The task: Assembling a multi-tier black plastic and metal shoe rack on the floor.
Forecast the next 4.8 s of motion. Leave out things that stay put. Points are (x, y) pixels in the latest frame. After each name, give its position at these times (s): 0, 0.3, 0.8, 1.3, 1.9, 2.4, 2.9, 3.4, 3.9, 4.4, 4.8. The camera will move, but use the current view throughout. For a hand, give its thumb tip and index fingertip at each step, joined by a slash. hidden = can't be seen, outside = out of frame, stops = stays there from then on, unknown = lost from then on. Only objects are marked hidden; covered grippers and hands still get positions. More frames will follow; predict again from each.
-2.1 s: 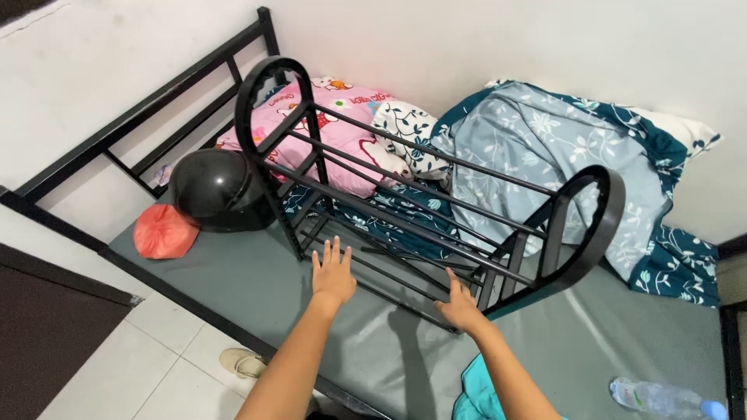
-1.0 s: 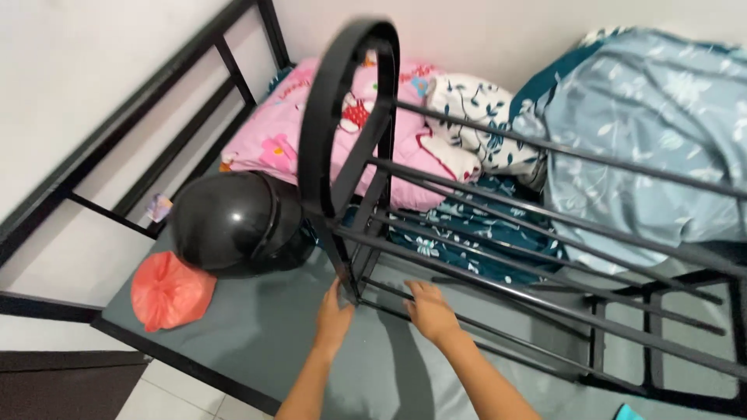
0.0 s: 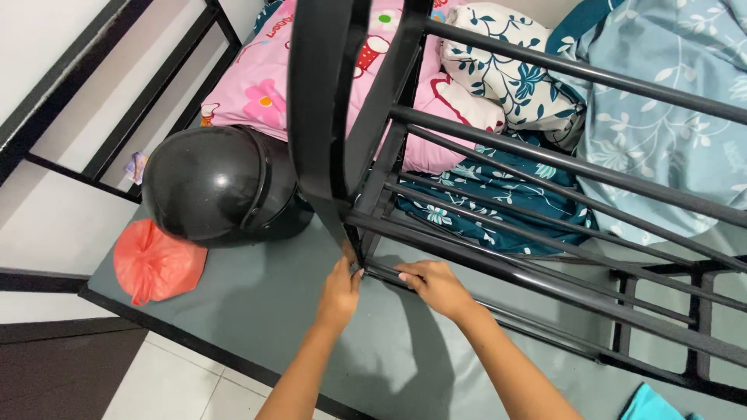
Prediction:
black multi-tier shoe rack: (514, 198) (509, 198) (507, 194) (520, 204) (520, 204) (515, 223) (508, 208) (507, 206) (509, 208) (517, 221) (511, 204)
black metal rod: (481, 312) (484, 311) (488, 310) (500, 308) stops
black metal rod: (533, 290) (533, 290) (533, 290) (533, 290) (554, 277) (531, 272) (549, 276) (538, 274) (537, 274) (539, 275) (536, 280)
left hand: (358, 270)/(350, 265) (362, 266)/(358, 258) (362, 279)/(361, 253) (396, 303)/(391, 290) (407, 249)/(391, 226) (371, 227)/(370, 221) (395, 226)/(386, 221) (376, 212)/(379, 223) (377, 219)/(381, 220) (380, 223)/(384, 220) (396, 226)/(384, 224)
right hand: (398, 276)/(396, 266) (400, 276)/(397, 267) (401, 279)/(398, 266) (505, 295)/(493, 272) (490, 258)/(486, 246) (492, 267)/(485, 255) (500, 264)/(494, 254) (496, 262)/(491, 251) (497, 266)/(490, 254) (499, 267)/(492, 254) (492, 267)/(487, 258)

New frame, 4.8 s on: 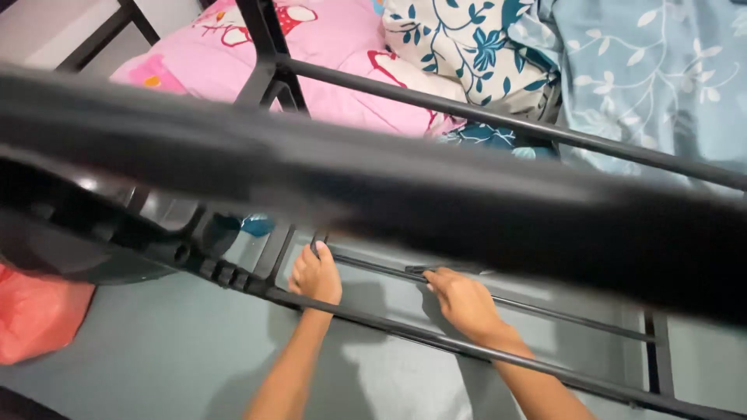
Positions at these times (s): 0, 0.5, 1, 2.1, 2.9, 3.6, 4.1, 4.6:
black multi-tier shoe rack: (455, 204) (459, 216) (487, 230) (485, 218) (477, 210) (474, 222) (475, 207) (477, 251)
black metal rod: (490, 297) (489, 294) (466, 296) hidden (425, 288) (420, 301) (414, 285) (417, 279)
left hand: (321, 242)/(313, 241) (346, 250)/(307, 244) (460, 319)/(456, 278) (615, 357)/(617, 340) (615, 348)/(610, 334) (588, 357)/(568, 342) (581, 354)/(564, 338) (583, 345)/(573, 327)
right hand: (434, 284)/(428, 272) (432, 284)/(429, 273) outside/(553, 408) (624, 385)/(614, 368) (617, 399)/(601, 376) (614, 397)/(594, 378) (605, 372)/(581, 353) (622, 374)/(597, 365)

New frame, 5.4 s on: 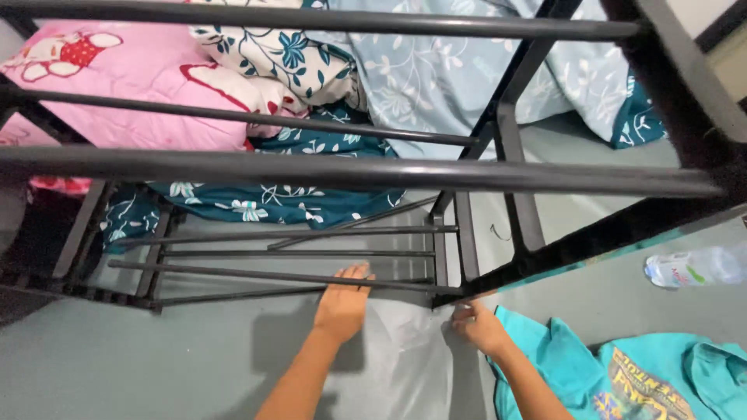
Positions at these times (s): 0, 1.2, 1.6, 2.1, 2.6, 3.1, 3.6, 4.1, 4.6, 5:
black multi-tier shoe rack: (315, 175) (292, 195) (301, 198) (304, 192) (301, 192) (301, 191) (298, 187) (289, 181) (226, 161) (226, 161)
black metal rod: (292, 291) (282, 280) (298, 288) (296, 289) (295, 290) (294, 284) (297, 283) (295, 280) (306, 266) (306, 266)
left hand: (361, 293)/(370, 271) (409, 278)/(413, 262) (419, 279)/(420, 277) (415, 290)/(423, 278) (414, 289)/(419, 282) (412, 286)/(416, 283) (413, 286)/(417, 280) (394, 280)/(396, 261) (255, 277)/(243, 263) (223, 266)/(204, 250)
right hand: (455, 326)/(454, 302) (437, 296)/(450, 291) (434, 295)/(446, 287) (439, 291)/(445, 283) (438, 292)/(444, 282) (437, 293)/(447, 289) (437, 291)/(449, 285) (445, 290)/(449, 280) (378, 263)/(377, 250) (329, 218)/(327, 206)

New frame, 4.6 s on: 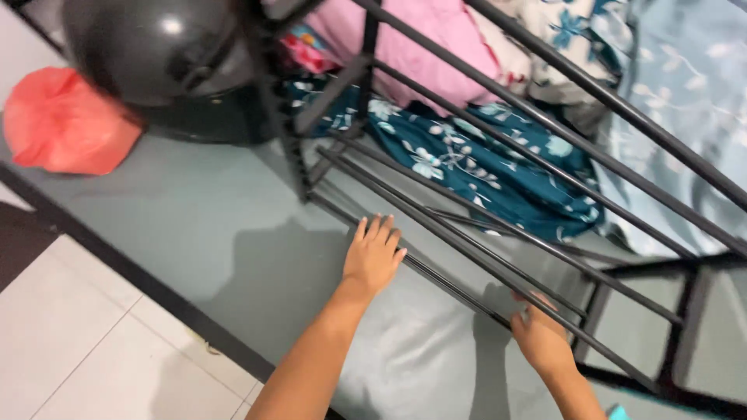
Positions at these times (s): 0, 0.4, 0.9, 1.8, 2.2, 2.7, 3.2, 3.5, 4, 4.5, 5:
black multi-tier shoe rack: (502, 175) (502, 175) (502, 175) (446, 88) (445, 86) (441, 82) (430, 77) (433, 79) (431, 79) (431, 78) (442, 87)
black metal rod: (525, 237) (525, 237) (528, 233) (468, 173) (442, 171) (437, 165) (437, 174) (425, 174) (437, 179) (432, 172) (436, 180)
left hand: (404, 251)/(397, 230) (387, 225)/(377, 199) (379, 199)/(368, 172) (338, 148)/(335, 141) (345, 158)/(340, 139) (347, 170)/(343, 138) (360, 138)/(355, 138) (369, 132)/(358, 110) (365, 145)/(355, 108) (372, 142)/(362, 119) (373, 148)/(371, 146)
right hand: (515, 315)/(517, 300) (502, 246)/(505, 233) (496, 230)/(505, 219) (416, 148)/(422, 141) (409, 146)/(414, 130) (412, 151)/(413, 138) (414, 152)/(414, 137) (405, 155)/(407, 140) (422, 162)/(420, 145) (416, 155)/(415, 142) (420, 161)/(416, 149)

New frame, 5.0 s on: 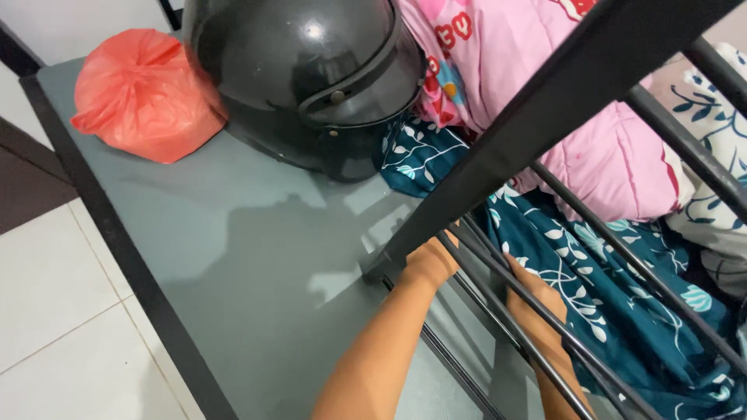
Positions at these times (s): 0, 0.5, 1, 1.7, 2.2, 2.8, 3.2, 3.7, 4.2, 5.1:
black multi-tier shoe rack: (572, 204) (567, 212) (573, 213) (570, 216) (586, 227) outside outside outside outside outside
black metal rod: (543, 315) (542, 317) (548, 322) (549, 333) (566, 326) (626, 390) (626, 390) hidden hidden hidden
left hand: (454, 231)/(448, 224) (449, 241)/(440, 244) (449, 248)/(444, 236) (459, 253)/(469, 214) (458, 241)/(452, 220) (479, 396)/(475, 344) outside/(433, 396) (374, 328)/(373, 295) (451, 314)/(481, 274) (419, 218)/(404, 204)
right hand: (519, 277)/(513, 258) (513, 284)/(510, 263) (512, 280)/(512, 261) (505, 281)/(509, 264) (513, 272)/(515, 243) outside outside outside (509, 338)/(531, 299) (523, 335)/(524, 316)

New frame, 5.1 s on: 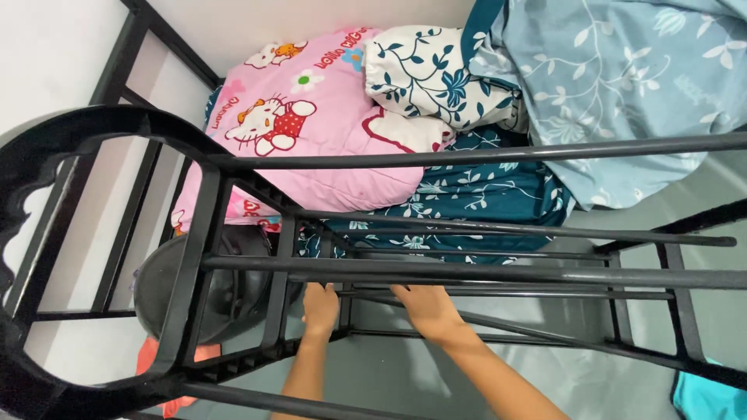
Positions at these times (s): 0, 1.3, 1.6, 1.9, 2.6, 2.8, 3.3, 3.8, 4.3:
black multi-tier shoe rack: (420, 262) outside outside outside outside outside outside outside outside
left hand: (330, 284)/(320, 281) (462, 312)/(434, 271) (551, 352)/(522, 290) outside outside outside outside outside (81, 238)/(79, 246)
right hand: (405, 301)/(397, 292) (673, 381)/(707, 340) outside outside outside outside outside outside unknown

